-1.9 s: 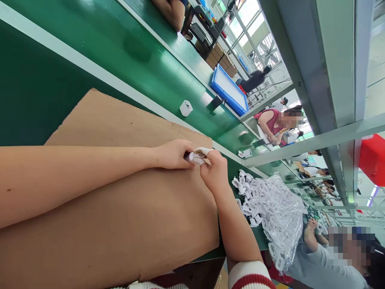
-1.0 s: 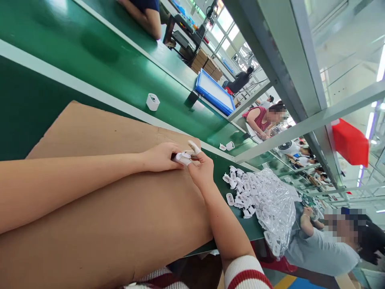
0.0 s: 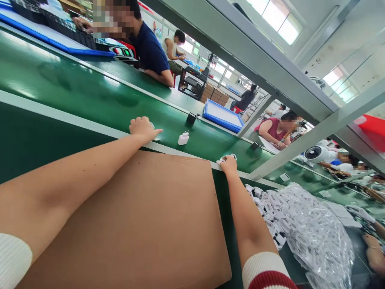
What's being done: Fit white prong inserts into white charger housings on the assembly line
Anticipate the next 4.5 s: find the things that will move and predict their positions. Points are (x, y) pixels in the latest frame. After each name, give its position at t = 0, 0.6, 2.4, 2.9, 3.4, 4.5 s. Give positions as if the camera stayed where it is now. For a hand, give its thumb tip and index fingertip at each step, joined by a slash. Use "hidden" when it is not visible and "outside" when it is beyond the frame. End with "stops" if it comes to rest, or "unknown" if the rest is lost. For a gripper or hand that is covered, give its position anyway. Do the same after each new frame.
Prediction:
white charger housing: (170, 156) (190, 182) (179, 180) (173, 139) (142, 133) (142, 133)
white charger housing: (233, 157) (233, 157) (233, 157) (233, 157) (197, 145) (194, 189)
white prong insert: (221, 161) (207, 178) (184, 180) (174, 135) (142, 127) (142, 127)
white prong insert: hidden hidden hidden hidden (231, 186) (197, 188)
left hand: (165, 129)/(148, 120) (195, 182)/(200, 171) (194, 186)/(191, 183) (178, 139)/(172, 135) (199, 145)/(194, 137) (201, 197)/(194, 194)
right hand: (219, 161)/(220, 157) (210, 173)/(211, 166) (195, 180)/(189, 171) (243, 195)/(243, 191) (231, 180)/(231, 178) (207, 192)/(199, 183)

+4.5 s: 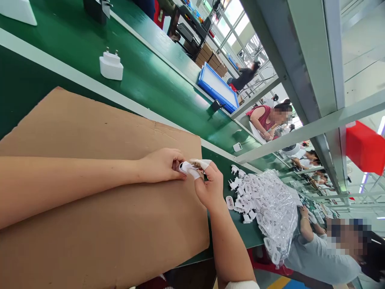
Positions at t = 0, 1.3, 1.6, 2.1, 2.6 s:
white charger housing: (182, 167) (175, 109) stops
white charger housing: (238, 147) (238, 147) (238, 147) (229, 142) (206, 174)
white prong insert: (188, 168) (180, 105) stops
white prong insert: hidden (210, 172) (211, 168) (200, 174) (214, 165)
left hand: (189, 176)/(181, 172) (174, 112)/(164, 105) (201, 108)/(185, 87) (220, 142)/(220, 137) (202, 178)/(197, 166)
right hand: (196, 172)/(189, 162) (208, 177)/(210, 167) (209, 171)/(208, 164) (202, 177)/(196, 169) (213, 162)/(212, 157)

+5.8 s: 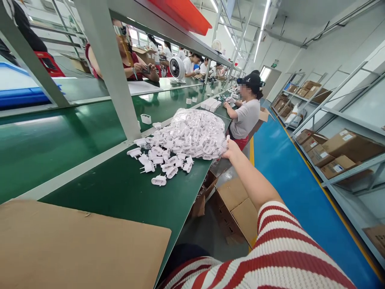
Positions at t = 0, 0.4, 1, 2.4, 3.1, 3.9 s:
white charger housing: hidden hidden hidden (7, 260) (16, 252) (16, 252)

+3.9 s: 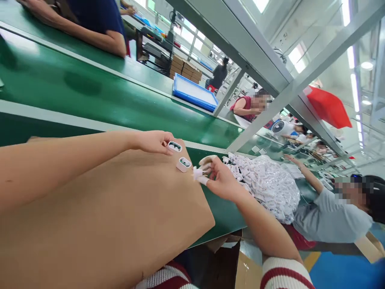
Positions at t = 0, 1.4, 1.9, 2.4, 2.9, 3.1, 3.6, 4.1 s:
white charger housing: (174, 147) (113, 182) (145, 155) (133, 117) stops
white charger housing: (183, 165) (183, 165) (183, 165) (183, 165) (184, 163) (181, 168) (179, 168) (174, 167)
white prong insert: (197, 173) (125, 180) (146, 150) (131, 111) stops
white prong insert: hidden hidden hidden (223, 161) (201, 165) (194, 164) (182, 159) (171, 164)
left hand: (177, 158)/(176, 153) (157, 186)/(149, 189) (158, 158)/(154, 152) (153, 113)/(134, 118) (191, 170)/(187, 163) (184, 178)/(188, 158) (184, 174)/(182, 172) (183, 175)/(180, 174)
right hand: (200, 180)/(200, 166) (166, 182)/(159, 186) (213, 160)/(211, 154) (222, 162)/(224, 158) (201, 167)/(204, 157) (196, 168)/(197, 160) (191, 166)/(196, 158) (189, 168)/(180, 163)

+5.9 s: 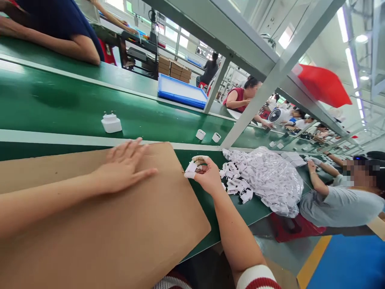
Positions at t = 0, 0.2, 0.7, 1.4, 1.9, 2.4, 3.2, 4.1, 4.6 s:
white charger housing: (200, 135) (200, 135) (192, 132) (170, 161) (145, 177) (144, 177) (133, 123) (39, 111) (39, 111)
white charger housing: (217, 137) (217, 137) (217, 137) (217, 137) (217, 137) (217, 137) (217, 137) (169, 172) (159, 173)
white prong insert: (191, 169) (185, 174) (175, 185) (185, 166) (164, 176) (164, 175) (133, 118) (33, 100) (33, 100)
white prong insert: hidden hidden hidden hidden hidden hidden (216, 168) (176, 166) (164, 172)
left hand: (154, 163)/(146, 144) (161, 175)/(161, 156) (196, 138)/(185, 130) (174, 167)/(178, 155) (167, 181)/(163, 183) (166, 181)/(160, 184) (141, 128)/(130, 118) (180, 179)/(176, 172) (177, 179)/(167, 180)
right hand: (185, 175)/(192, 160) (176, 182)/(179, 167) (181, 188)/(172, 183) (184, 166)/(185, 160) (172, 176)/(161, 170) (177, 176)/(166, 175) (221, 172)/(216, 168) (181, 164)/(184, 159) (177, 173)/(172, 168)

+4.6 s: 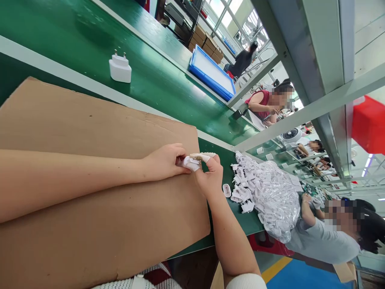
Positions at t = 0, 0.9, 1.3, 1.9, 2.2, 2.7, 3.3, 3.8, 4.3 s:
white charger housing: (186, 162) (185, 162) (183, 135) (120, 64) (110, 57) (110, 57) hidden hidden hidden
white prong insert: (192, 164) (191, 168) (184, 133) (139, 78) (110, 44) (110, 44) hidden hidden hidden
clear plastic bag of white inserts: (276, 197) (276, 197) (276, 197) (276, 197) (276, 197) (276, 197) (276, 197) (286, 198) (285, 204)
left hand: (193, 170)/(181, 166) (194, 172)/(183, 166) (185, 145)/(182, 139) (165, 98)/(156, 73) (202, 177)/(206, 154) (193, 169)/(198, 168) (193, 163)/(205, 155) (192, 164)/(201, 159) (191, 164)/(197, 161)
right hand: (193, 164)/(190, 156) (194, 165)/(192, 156) (193, 160)/(205, 146) (190, 162)/(196, 154) (206, 165)/(206, 150) (219, 157)/(197, 145) (212, 158)/(209, 152) (253, 176)/(258, 173) (261, 180)/(263, 177)

